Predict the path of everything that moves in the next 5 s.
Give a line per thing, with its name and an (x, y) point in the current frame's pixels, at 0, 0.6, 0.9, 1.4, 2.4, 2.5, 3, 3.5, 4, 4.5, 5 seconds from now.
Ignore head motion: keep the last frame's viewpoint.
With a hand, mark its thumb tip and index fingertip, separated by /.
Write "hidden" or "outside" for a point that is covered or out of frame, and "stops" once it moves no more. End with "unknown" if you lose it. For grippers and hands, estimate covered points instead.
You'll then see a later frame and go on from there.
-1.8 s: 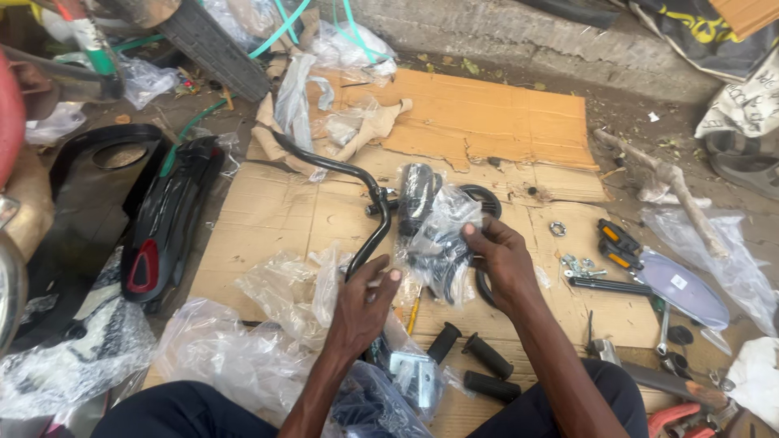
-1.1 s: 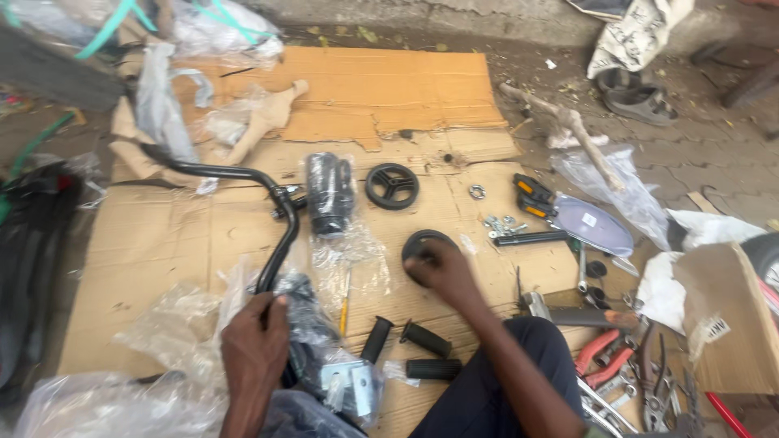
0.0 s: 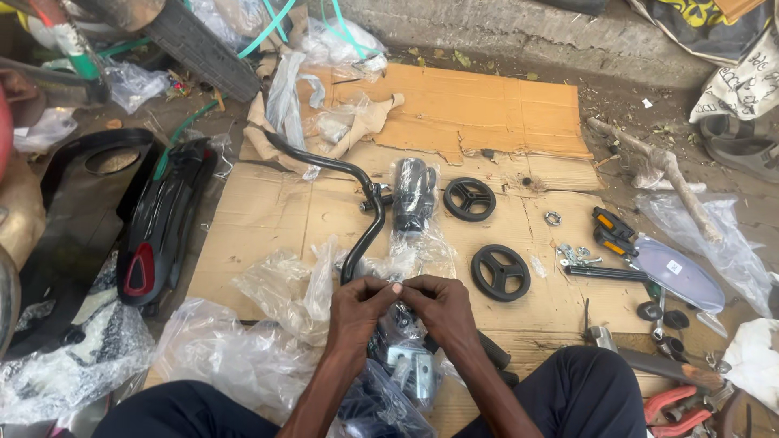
small clear plastic bag: (394, 322) (406, 272) (408, 264) (415, 294) (373, 284) (374, 285) (358, 278) (311, 302) hidden hidden hidden
pair of black brake levers: (396, 328) (407, 283) (410, 287) (434, 312) (407, 313) (409, 320) (427, 342) (474, 257) (468, 231) stops
clear plastic bottle wrapper: (416, 219) (416, 219) (416, 219) (416, 219) (416, 219) (416, 219) (416, 219) (416, 219) (416, 219) (435, 272) (401, 276)
dark water bottle with white logo: (411, 195) (411, 195) (411, 195) (411, 195) (411, 195) (411, 195) (411, 195) (411, 195) (411, 195) (410, 231) (400, 262)
black bottle cap: (409, 224) (409, 224) (409, 224) (409, 224) (409, 224) (409, 224) (409, 224) (409, 224) (409, 224) (409, 263) (410, 309)
left hand: (397, 288)/(395, 291) (363, 292)/(370, 276) (370, 297)/(378, 282) (389, 306)/(396, 298) (333, 266)/(349, 270) (336, 265)/(349, 266) (305, 259)/(313, 259) (268, 244)/(271, 255) (332, 258)/(319, 246) (370, 253)/(388, 255) (414, 283)/(407, 241)
right hand: (400, 289)/(398, 288) (452, 283)/(443, 267) (408, 303)/(420, 271) (428, 319)/(435, 306) (421, 313)/(417, 311) (425, 313)/(415, 312) (433, 351)/(421, 337) (489, 256)/(485, 264) (414, 241)/(438, 217) (444, 236)/(445, 233) (417, 262)/(414, 224)

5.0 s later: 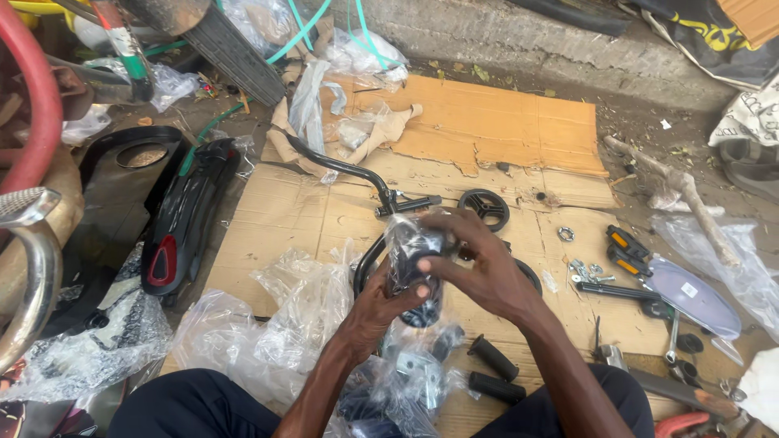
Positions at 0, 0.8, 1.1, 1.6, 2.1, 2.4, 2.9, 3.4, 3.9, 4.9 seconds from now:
clear plastic bottle wrapper: (416, 280) (507, 155) (396, 219) (273, 292) stops
dark water bottle with white logo: (414, 268) (426, 265) (431, 255) (431, 255) (431, 255) (440, 241) (379, 271) (376, 269) (374, 265) (325, 255)
black bottle cap: (420, 315) (416, 294) (415, 287) (415, 287) (415, 287) (442, 282) (418, 298) (427, 304) hidden hidden
left hand: (426, 289)/(421, 248) (427, 289)/(405, 255) (297, 251)/(315, 243) (358, 251)/(354, 240) (346, 253)/(332, 248) (381, 254)/(379, 251) (368, 255)/(363, 249) (361, 251)/(355, 250) (347, 244)/(357, 246) (284, 241)/(303, 238)
right hand: (430, 268)/(428, 231) (573, 126)/(579, 144) (473, 238)/(483, 231) (317, 385)/(309, 375) (427, 258)/(468, 256) (439, 255)/(439, 252) (414, 291)/(413, 285) (415, 320)/(431, 284) (446, 287)/(443, 280) (442, 279)/(432, 281)

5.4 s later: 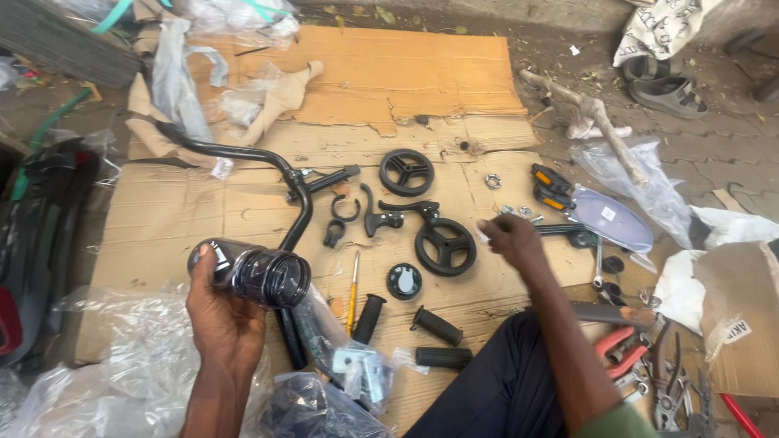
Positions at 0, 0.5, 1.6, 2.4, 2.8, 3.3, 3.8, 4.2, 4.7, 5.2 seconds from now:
dark water bottle with white logo: (250, 273) (235, 271) (256, 271) (265, 274) (273, 272) (282, 279) (291, 280) (299, 284) (641, 231) (648, 274)
black bottle cap: (404, 281) (404, 281) (404, 281) (407, 279) (406, 280) (367, 272) (368, 292) (360, 300) (504, 302) (635, 304)
left hand: (205, 252)/(224, 246) (186, 255)/(206, 248) (215, 247)/(235, 246) (235, 247)/(249, 245) (253, 246)/(265, 242) (272, 246)/(282, 244) (300, 253)/(278, 243) (292, 257)/(268, 245) (230, 247)/(235, 249) (275, 255)/(259, 258)
right hand: (480, 223)/(486, 233) (506, 238)/(514, 233) (495, 233)/(498, 230) (412, 268)/(414, 255) (409, 297)/(400, 261) (358, 302)/(365, 247) (383, 261)/(361, 300) (336, 318)/(354, 279) (616, 266)/(625, 250) (512, 287)/(507, 273)

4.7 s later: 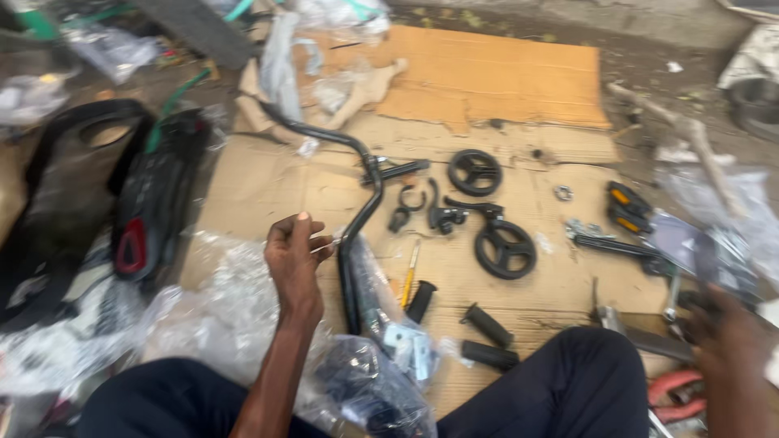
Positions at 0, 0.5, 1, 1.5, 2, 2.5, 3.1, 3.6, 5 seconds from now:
dark water bottle with white logo: (728, 265) (735, 309) stops
black bottle cap: (562, 310) (713, 338) stops
long clear plastic sleeve: (392, 314) (392, 314) (399, 299) (420, 263) (360, 251) (394, 268) (390, 256) (410, 269) (396, 248)
bent black metal support bars: (371, 304) (371, 304) (398, 300) (423, 265) (363, 256) (392, 254) (394, 251) (414, 262) (399, 239)
left hand: (305, 217)/(308, 220) (340, 232)/(325, 233) (365, 250)/(348, 247) (389, 239)/(403, 249) (367, 234)/(377, 232) (410, 247)/(406, 253) (424, 252)/(403, 266) (440, 273)/(418, 281) (433, 258)/(412, 252)
right hand: (691, 303)/(705, 288) (566, 304)/(562, 290) (428, 286)/(428, 302) (470, 271)/(462, 288) (443, 256)/(440, 238) (408, 235)/(412, 208) (427, 213)/(428, 224) (449, 181)/(445, 194) (436, 235)/(439, 232)

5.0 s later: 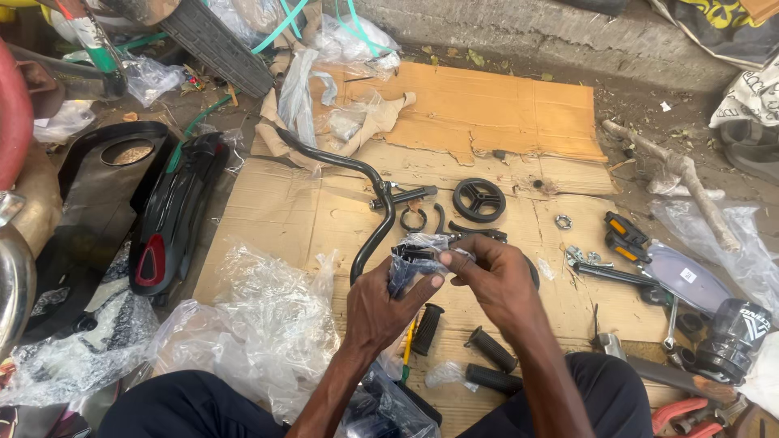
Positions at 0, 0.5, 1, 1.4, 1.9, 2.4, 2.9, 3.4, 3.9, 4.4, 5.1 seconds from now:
long clear plastic sleeve: (417, 265) (418, 269) (419, 267) (421, 268) (422, 276) (423, 284) (418, 292) (424, 300) (438, 293) (420, 265) (401, 271)
bent black metal support bars: (415, 259) (419, 259) (418, 260) (418, 261) (423, 262) (425, 269) (432, 266) (444, 278) (480, 277) (490, 268) (520, 276)
silver metal brackets: hidden hidden hidden hidden hidden hidden hidden hidden (393, 318) (361, 282) (365, 264)
left hand: (441, 280)/(420, 274) (439, 281)/(422, 275) (441, 283)/(424, 274) (439, 286)/(424, 277) (440, 295)/(423, 284) (441, 303)/(424, 300) (436, 308)/(418, 304) (437, 340)/(415, 309) (411, 344)/(397, 281) (373, 282)/(368, 260) (392, 266)/(387, 262)
right hand: (444, 258)/(446, 256) (453, 259)/(453, 251) (450, 255)/(457, 246) (456, 252)/(447, 247) (435, 261)/(425, 260) (429, 251)/(427, 250) (423, 281)/(413, 276) (451, 253)/(453, 246) (554, 250)/(537, 258) (568, 274)/(539, 269) (611, 285)/(584, 280)

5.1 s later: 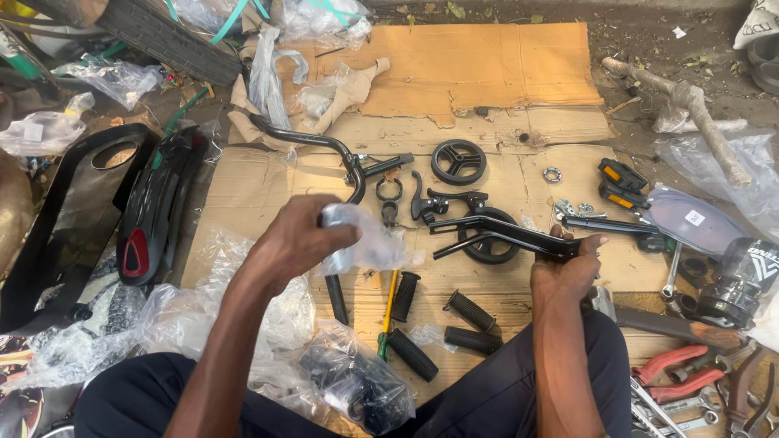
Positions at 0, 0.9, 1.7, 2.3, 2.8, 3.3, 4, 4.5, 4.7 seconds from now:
long clear plastic sleeve: (365, 241) (425, 184) (254, 138) (259, 228) (251, 221) (343, 199) (343, 230) (341, 233) (335, 235)
bent black metal support bars: (505, 235) (514, 241) (514, 233) (360, 300) (338, 325) (341, 318) (341, 318) hidden hidden
silver metal brackets: (340, 237) (412, 236) stops
left hand: (354, 237)/(352, 233) (431, 109)/(419, 137) (162, 148)/(188, 151) (217, 252)/(219, 243) (202, 200)/(208, 191) (260, 186)/(285, 176) (365, 251)/(366, 254) (383, 262)/(382, 257) (376, 261)/(376, 256)
right hand: (607, 235)/(582, 233) (606, 237)/(582, 233) (617, 231)/(588, 230) (391, 224)/(397, 240) (390, 252)/(385, 274) (409, 257)/(398, 241) (381, 281)/(384, 253) (388, 277)/(391, 254) (406, 259)/(390, 253)

